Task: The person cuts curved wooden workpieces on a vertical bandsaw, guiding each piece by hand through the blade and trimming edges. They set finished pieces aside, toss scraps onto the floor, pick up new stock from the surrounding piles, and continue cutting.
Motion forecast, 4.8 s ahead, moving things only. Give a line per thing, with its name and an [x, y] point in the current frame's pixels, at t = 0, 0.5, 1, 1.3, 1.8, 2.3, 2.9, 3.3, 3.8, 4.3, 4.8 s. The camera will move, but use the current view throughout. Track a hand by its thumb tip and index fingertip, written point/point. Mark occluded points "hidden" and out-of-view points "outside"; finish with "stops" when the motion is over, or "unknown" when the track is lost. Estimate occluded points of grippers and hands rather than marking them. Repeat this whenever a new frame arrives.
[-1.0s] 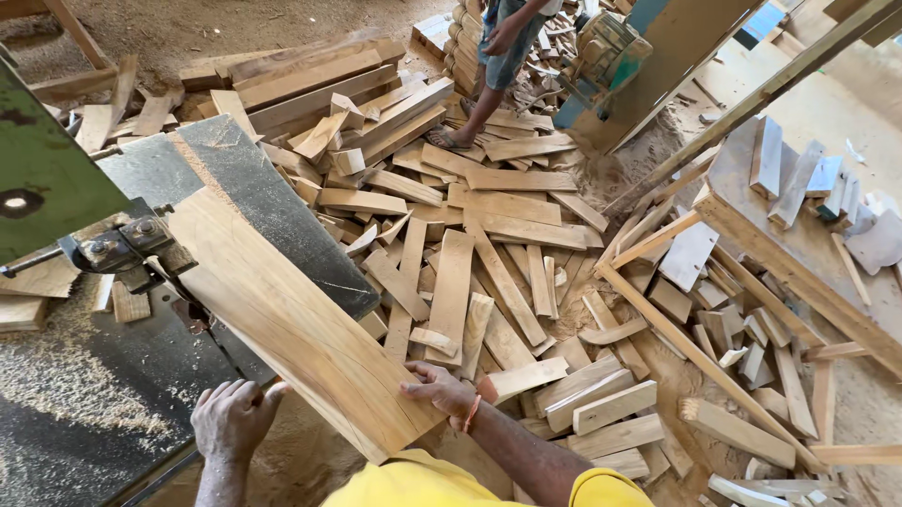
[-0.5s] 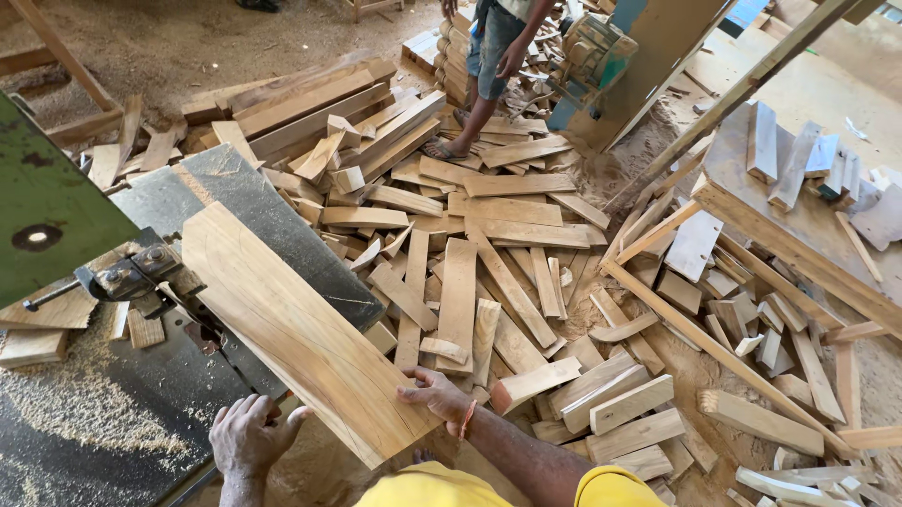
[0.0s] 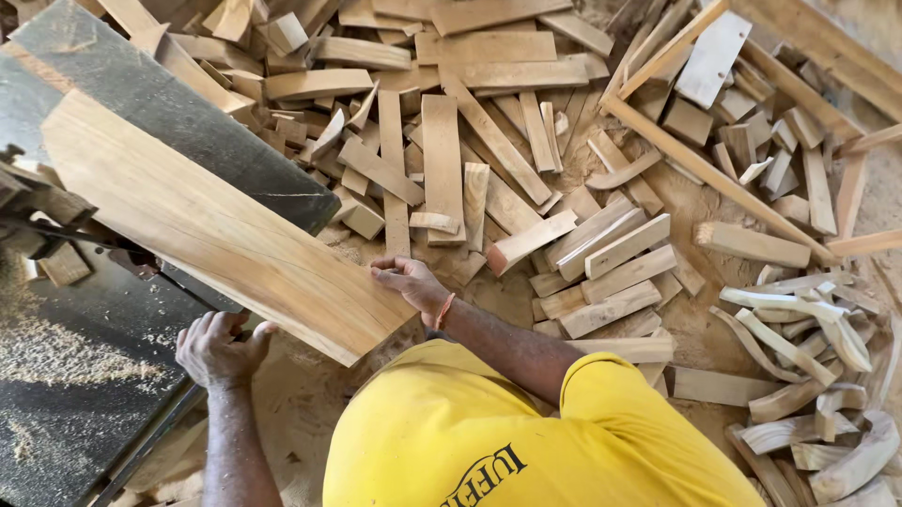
wide light wooden plank with an angled end: [225, 225] [240, 232] [240, 232] [240, 232] [240, 232] [240, 232] [240, 232] [240, 232] [240, 232] [243, 231] [236, 226]
left hand: [278, 317]/[243, 324] [266, 327]/[228, 341] [260, 310]/[230, 328] [264, 306]/[234, 322] [272, 311]/[236, 325] [271, 308]/[236, 325] [271, 307]/[236, 325] [275, 309]/[239, 326] [279, 310]/[239, 327] [270, 308]/[235, 323] [292, 301]/[254, 320]
right hand: [375, 275]/[372, 269] [393, 296]/[381, 286] [501, 31]/outside outside outside outside outside [470, 198]/[428, 180] [399, 285]/[388, 235] [391, 310]/[379, 272] [398, 297]/[390, 269]

